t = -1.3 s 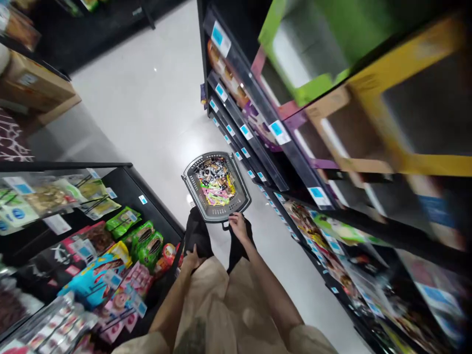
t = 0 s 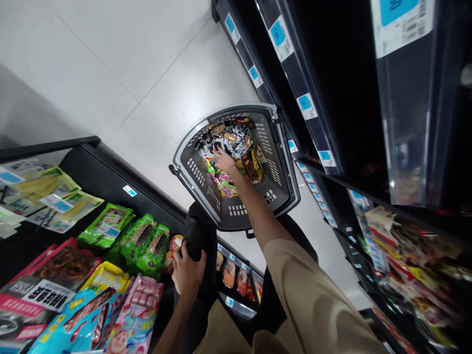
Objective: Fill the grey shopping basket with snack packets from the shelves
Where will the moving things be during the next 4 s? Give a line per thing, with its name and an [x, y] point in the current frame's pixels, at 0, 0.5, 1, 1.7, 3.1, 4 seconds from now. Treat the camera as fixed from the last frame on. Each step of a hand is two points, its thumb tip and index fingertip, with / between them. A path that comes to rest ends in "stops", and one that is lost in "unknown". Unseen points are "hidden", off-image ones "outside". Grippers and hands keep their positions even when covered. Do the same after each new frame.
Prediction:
bunch of black and brown snack packets: hidden hidden [233, 164] [230, 138] outside hidden
left hand: [200, 250]/[184, 242] [201, 250]/[185, 242] [201, 249]/[185, 241] [198, 250]/[184, 243] [244, 351]/[243, 323] outside
right hand: [217, 165]/[209, 165] [231, 148]/[231, 138] [234, 172]/[236, 163] [228, 142]/[227, 144] outside unknown

